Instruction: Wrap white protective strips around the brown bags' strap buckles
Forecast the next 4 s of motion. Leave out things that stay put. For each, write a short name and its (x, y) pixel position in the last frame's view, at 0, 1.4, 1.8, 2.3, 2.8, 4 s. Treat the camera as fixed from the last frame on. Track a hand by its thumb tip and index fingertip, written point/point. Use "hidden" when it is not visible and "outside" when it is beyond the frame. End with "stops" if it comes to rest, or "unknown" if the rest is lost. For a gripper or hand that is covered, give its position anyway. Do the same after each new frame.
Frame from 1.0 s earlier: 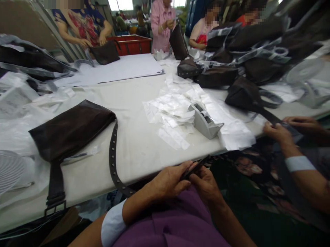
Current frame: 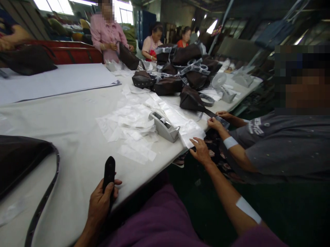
brown bag with studded strap: (18, 163) outside outside outside outside outside
long translucent white sleeve: hidden (188, 112) (147, 110) (126, 123) (122, 122) (118, 133)
left hand: (114, 181)/(117, 176) (114, 181)/(116, 176) (108, 177)/(111, 174) (109, 164)/(105, 155) (115, 156)/(109, 154) (106, 205)/(110, 188)
right hand: (191, 148)/(189, 140) (203, 119)/(208, 123) (153, 133)/(162, 136) (126, 151)/(128, 153) (114, 154)/(122, 157) (109, 159)/(108, 162)

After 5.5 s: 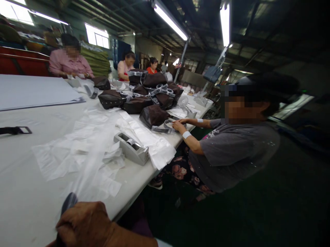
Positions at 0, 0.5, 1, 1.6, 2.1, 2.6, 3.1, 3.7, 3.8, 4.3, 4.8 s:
long translucent white sleeve: hidden (97, 152) (86, 154) (64, 155) (75, 157) (70, 160) (64, 158) (72, 162) (73, 162) (65, 161) (62, 156)

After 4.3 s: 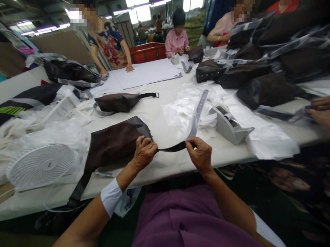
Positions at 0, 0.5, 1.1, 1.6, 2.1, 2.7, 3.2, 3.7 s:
brown bag with studded strap: (118, 143) (126, 146) (126, 145) (130, 145) (131, 146) (123, 157) (133, 152) (137, 147)
long translucent white sleeve: (198, 114) (199, 110) (202, 106) (200, 110) (196, 117) (161, 122) (149, 137) hidden
left hand: (157, 149)/(157, 151) (175, 137)/(173, 139) (170, 138)/(175, 130) (176, 144)/(178, 146) (174, 153)/(176, 158) (171, 157)/(169, 158) (121, 199)/(127, 195) (102, 223)/(101, 207)
right hand: (188, 142)/(186, 144) (178, 138)/(176, 142) (176, 137)/(174, 142) (180, 143)/(177, 146) (190, 111)/(191, 113) (174, 127)/(168, 116) (167, 148)/(165, 142) unknown

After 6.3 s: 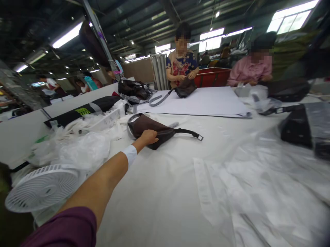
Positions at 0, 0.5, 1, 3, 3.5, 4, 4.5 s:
brown bag with studded strap: (152, 130) (132, 163) outside outside stops

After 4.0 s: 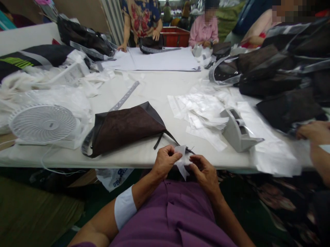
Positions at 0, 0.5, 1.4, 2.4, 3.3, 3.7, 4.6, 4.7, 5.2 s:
short translucent white sleeve: (182, 162) (180, 163) (182, 169) (170, 163) (165, 163) (170, 166) (170, 167) (170, 166) (165, 160)
left hand: (182, 154)/(175, 157) (183, 160)/(176, 162) (174, 154)/(176, 154) (168, 141)/(165, 142) (167, 145)/(162, 146) (165, 147)/(163, 148) (166, 148)/(164, 148) (166, 148)/(164, 148) (165, 145)/(163, 145)
right hand: (191, 164)/(191, 159) (191, 159)/(184, 155) (189, 161)/(187, 162) (172, 154)/(170, 157) (170, 151)/(170, 152) (169, 147)/(168, 149) (171, 156)/(170, 158) (171, 156)/(170, 159) (171, 150)/(170, 154)

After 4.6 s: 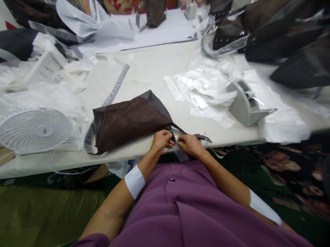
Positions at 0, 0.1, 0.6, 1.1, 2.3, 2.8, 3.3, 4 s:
brown bag with studded strap: (131, 121) (131, 121) (130, 122) (128, 122) (128, 116) stops
short translucent white sleeve: (180, 152) (180, 152) (174, 147) (174, 141) (170, 138) (170, 136) (170, 137) (171, 133)
left hand: (173, 134)/(171, 136) (173, 134)/(170, 136) (171, 132)/(170, 133) (170, 131)/(169, 130) (170, 123)/(166, 126) (170, 121)/(165, 124) (170, 121)/(166, 124) (171, 122)/(168, 123)
right hand: (179, 142)/(178, 144) (179, 142)/(178, 145) (178, 137)/(178, 140) (175, 127)/(174, 131) (170, 122)/(171, 123) (171, 119)/(173, 122) (168, 122)/(171, 123) (169, 122)/(170, 122)

